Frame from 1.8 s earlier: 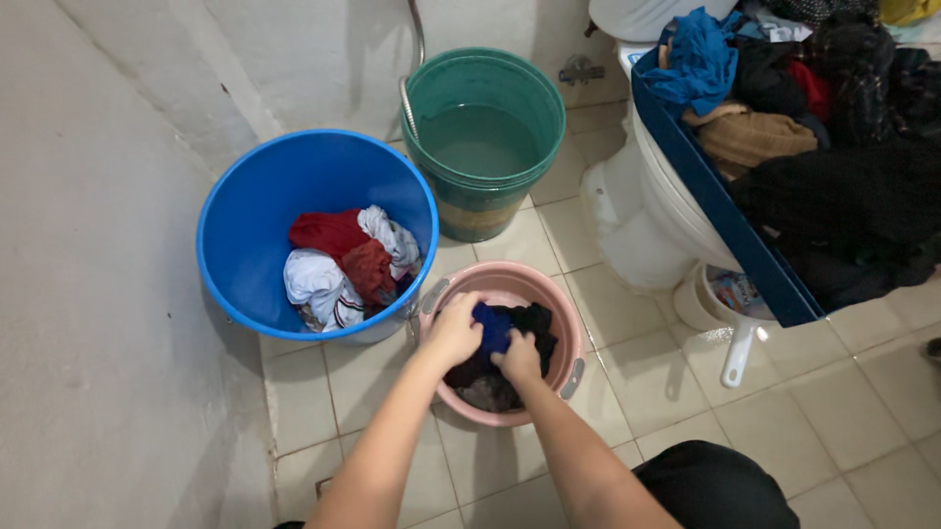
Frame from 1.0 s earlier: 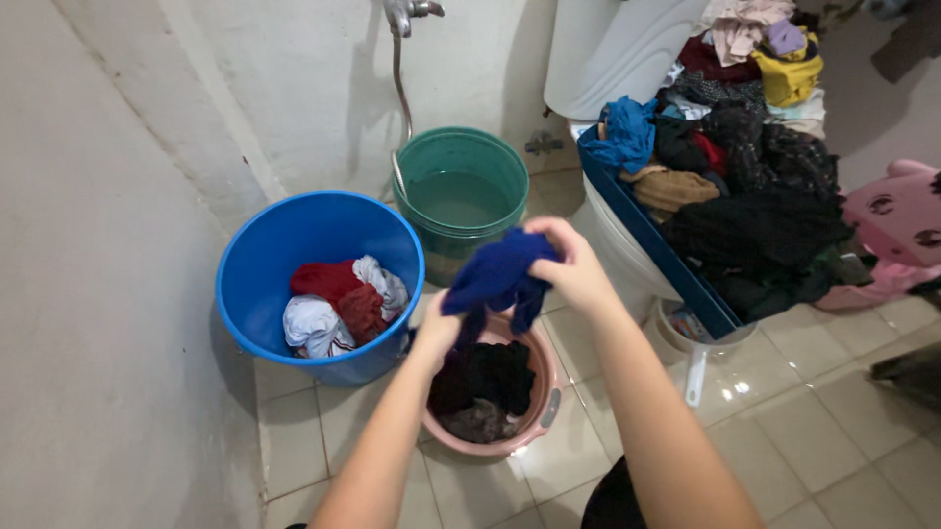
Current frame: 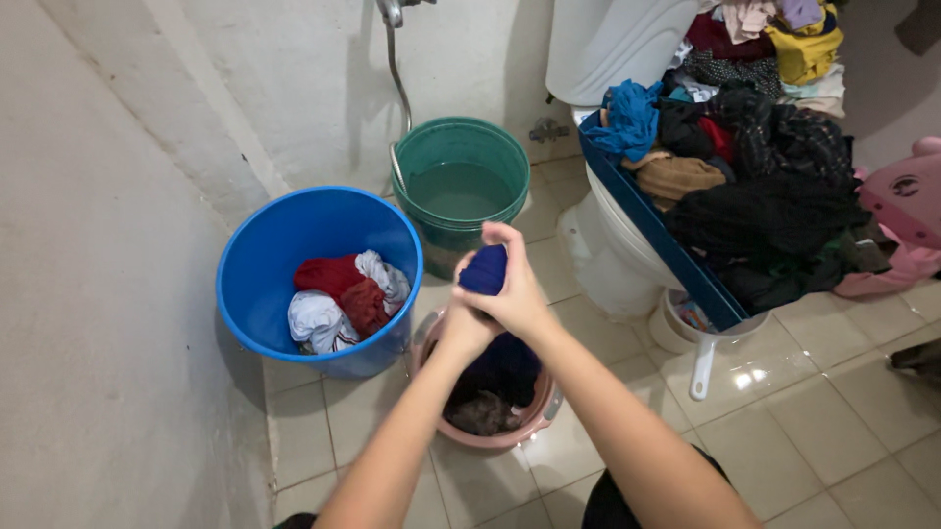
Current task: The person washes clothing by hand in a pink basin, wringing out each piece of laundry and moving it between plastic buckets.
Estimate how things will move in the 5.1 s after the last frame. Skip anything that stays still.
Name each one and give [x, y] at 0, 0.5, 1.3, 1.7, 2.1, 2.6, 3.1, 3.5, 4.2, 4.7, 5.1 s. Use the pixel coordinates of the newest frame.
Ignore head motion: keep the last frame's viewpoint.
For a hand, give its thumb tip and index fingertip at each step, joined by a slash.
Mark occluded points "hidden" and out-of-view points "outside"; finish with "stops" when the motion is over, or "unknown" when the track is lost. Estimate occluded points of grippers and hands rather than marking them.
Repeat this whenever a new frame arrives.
royal blue garment: [484, 276] [491, 308] [463, 294] [444, 290] [507, 308] [484, 316] [475, 323] [505, 313] [490, 296] [486, 308] [515, 245]
left hand: [520, 314]/[480, 255] [510, 315]/[497, 288] [486, 289]/[477, 268] [468, 282]/[454, 277] [463, 307]/[465, 234] [469, 320]/[470, 304] [474, 333]/[478, 326] [489, 317]/[480, 280] [490, 301]/[477, 294] [490, 334]/[496, 310] [531, 339]/[481, 267]
right hand: [456, 294]/[483, 234] [462, 275]/[467, 280] [477, 346]/[452, 282] [449, 329]/[460, 321] [497, 326]/[482, 306] [479, 329]/[481, 312] [475, 324]/[476, 314] [506, 333]/[484, 302] [496, 314]/[502, 305] [497, 312]/[499, 293] [496, 264]/[502, 252]

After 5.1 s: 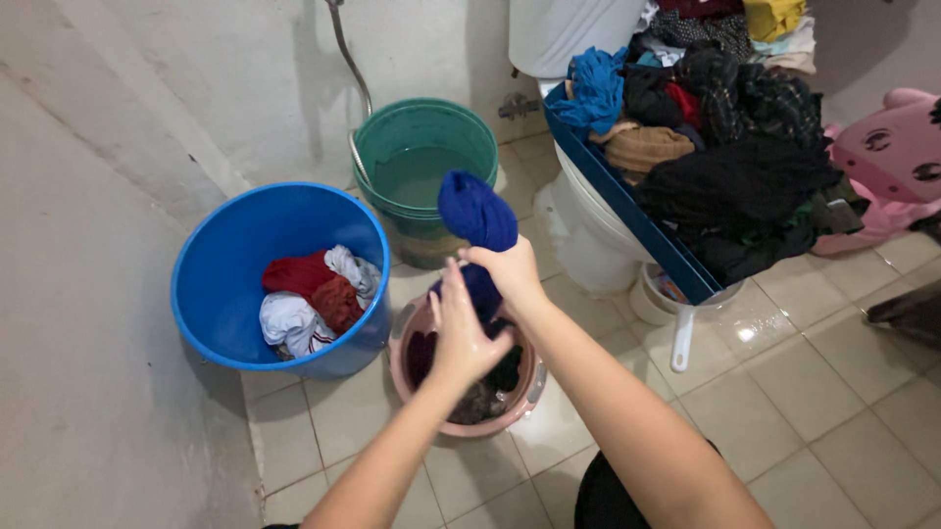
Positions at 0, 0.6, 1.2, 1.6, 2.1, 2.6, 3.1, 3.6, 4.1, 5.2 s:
royal blue garment: [479, 232] [436, 279] [488, 313] [481, 319] [474, 310] [457, 374] [455, 340] [479, 292] [479, 359] [303, 265]
left hand: [503, 327]/[444, 258] [464, 281]/[455, 268] [467, 322]/[461, 253] [447, 296]/[454, 275] [443, 310]/[450, 298] [468, 334]/[464, 320] [484, 325]/[473, 314] [494, 322]/[470, 309] [496, 333]/[498, 327] [254, 288]/[248, 249]
right hand: [461, 253]/[467, 240] [474, 337]/[454, 259] [493, 320]/[471, 314] [502, 296]/[445, 314] [482, 345]/[472, 315] [472, 313]/[470, 296] [489, 334]/[463, 286] [475, 253]/[469, 245] [478, 244]/[469, 245] [336, 288]/[338, 257]

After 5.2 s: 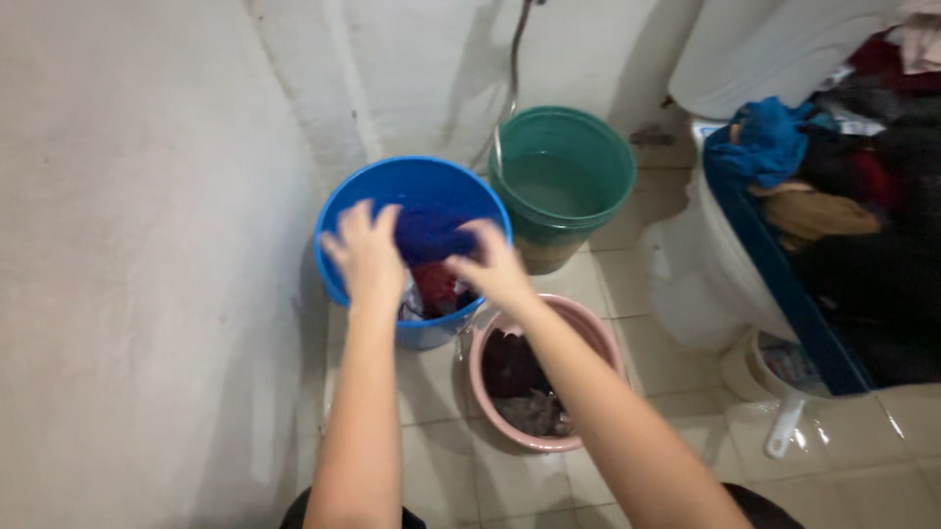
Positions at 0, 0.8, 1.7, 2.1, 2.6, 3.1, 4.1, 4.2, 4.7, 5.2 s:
royal blue garment: [431, 235] [385, 273] stops
small black sock: hidden [569, 352] [596, 259] [595, 312] [589, 337] [566, 344] [463, 220] [428, 229] stops
small black sock: hidden hidden hidden hidden hidden hidden hidden hidden [567, 384] [563, 365]
left hand: [387, 244]/[394, 207] [516, 312]/[516, 267] [562, 308]/[528, 232] [588, 339]/[598, 279] [570, 334]/[577, 302] [553, 339]/[552, 336] [455, 255]/[421, 210] [461, 254]/[439, 214] [507, 300]/[514, 270] [515, 304]/[513, 277]
right hand: [454, 265]/[463, 236] [554, 376]/[554, 347] [607, 248]/[602, 220] [622, 272]/[599, 264] [581, 370]/[567, 321] [585, 350]/[575, 341] [502, 229]/[518, 200] [508, 235]/[519, 208] [567, 364]/[580, 342] [558, 344]/[567, 343]

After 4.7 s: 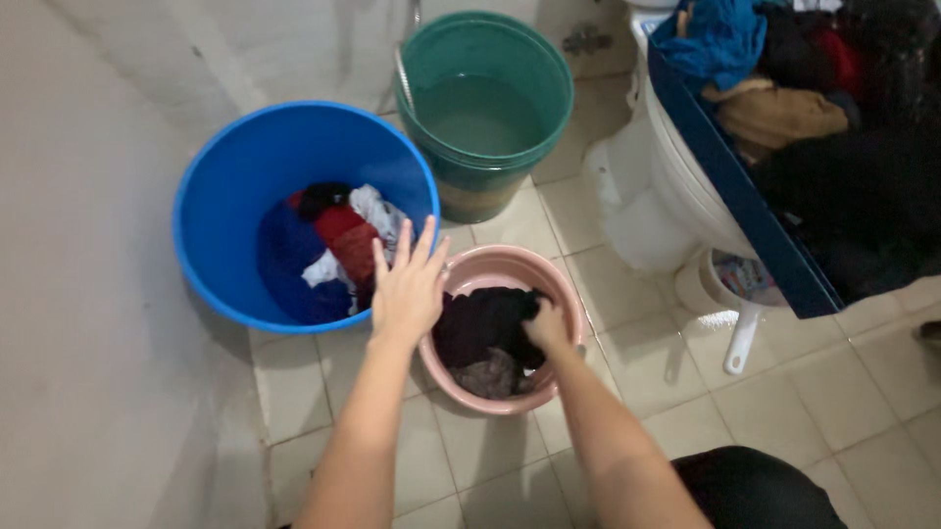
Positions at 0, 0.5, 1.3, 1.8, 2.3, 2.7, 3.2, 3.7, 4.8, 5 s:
small black sock: [529, 338] [521, 320] [494, 271] [490, 269] [485, 268] [365, 241] stops
black garment: [503, 316] [503, 316] [503, 316] [503, 316] [503, 316] [503, 316] [498, 320] [542, 334] [525, 300] [571, 305]
left hand: [443, 278]/[445, 240] [453, 280]/[447, 248] [479, 248]/[498, 262] [493, 265]/[509, 265] [462, 239]/[472, 233] [441, 253]/[410, 213] [452, 266]/[422, 223] [477, 303]/[443, 229] [486, 292]/[478, 238] [485, 327]/[528, 253]
right hand: [526, 320]/[537, 294] [514, 303]/[524, 298] [515, 252]/[515, 263] [514, 265]/[504, 266] [493, 240]/[479, 248] [496, 235]/[507, 216] [514, 345]/[522, 315] [542, 296]/[537, 275] [527, 329]/[497, 261] [565, 313]/[525, 257]

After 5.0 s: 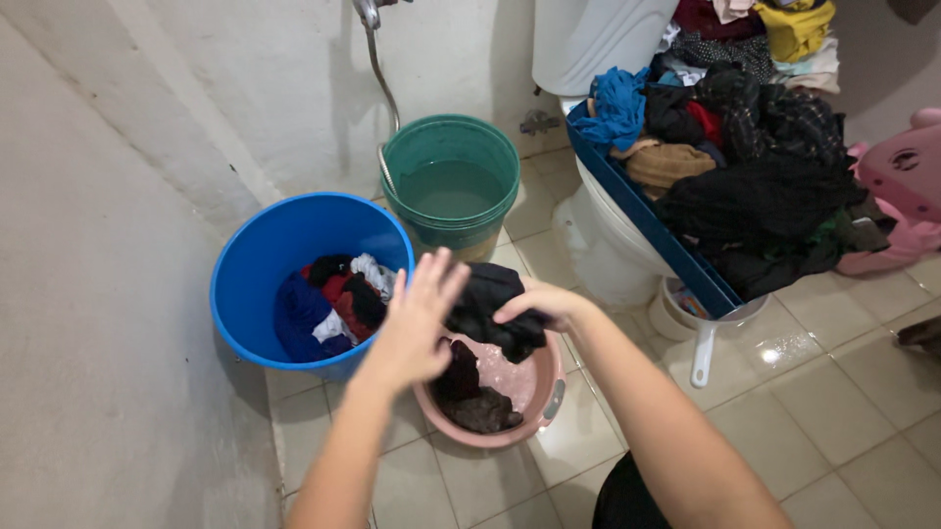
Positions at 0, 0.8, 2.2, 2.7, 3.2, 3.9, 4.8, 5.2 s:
black garment: [494, 307] [477, 344] [483, 344] [476, 336] [485, 335] [470, 344] [318, 321] [318, 321]
left hand: [441, 337]/[459, 272] [457, 336]/[460, 326] [462, 338]/[465, 323] [465, 344]/[462, 329] [462, 341]/[466, 316] [478, 355]/[470, 329] [390, 290]/[390, 263] [444, 343]/[458, 320]
right hand: [503, 321]/[474, 285] [475, 371]/[476, 340] [483, 383]/[476, 333] [476, 346]/[476, 325] [482, 369]/[473, 316] [485, 356]/[470, 328] [408, 280]/[412, 251] [454, 384]/[460, 348]

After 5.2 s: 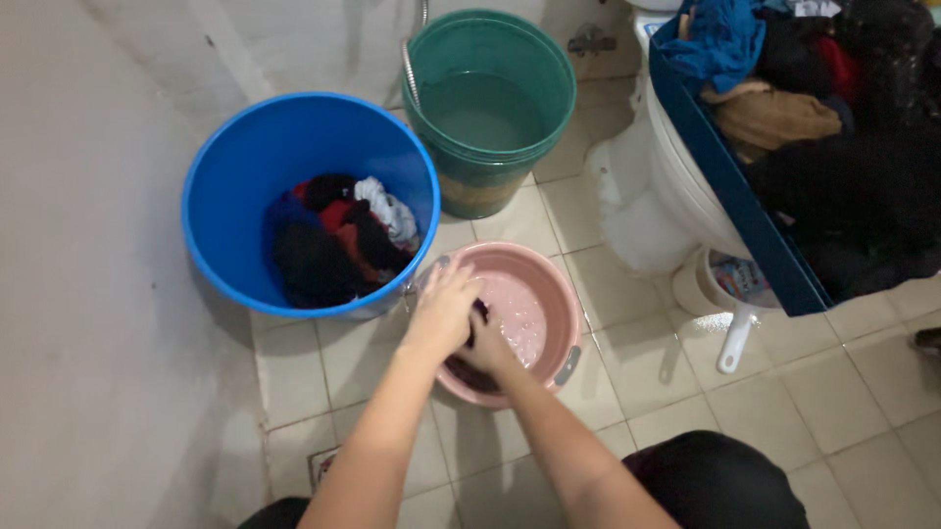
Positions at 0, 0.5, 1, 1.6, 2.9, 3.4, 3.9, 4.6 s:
dark maroon garment: [476, 320] [487, 283] [514, 263] [527, 293] [518, 276] [560, 316] [528, 304] [508, 294]
left hand: [461, 306]/[480, 281] [461, 257]/[452, 237] [461, 227]/[490, 229] [497, 241]/[496, 236] [500, 263]/[469, 198] [518, 307]/[554, 263] [493, 284]/[507, 269] [501, 312]/[496, 287]
right hand: [459, 341]/[469, 302] [507, 275]/[504, 263] [549, 278]/[527, 242] [562, 253]/[499, 282] [511, 297]/[500, 277] [553, 289]/[503, 306] [525, 342]/[505, 278] [524, 298]/[522, 282]

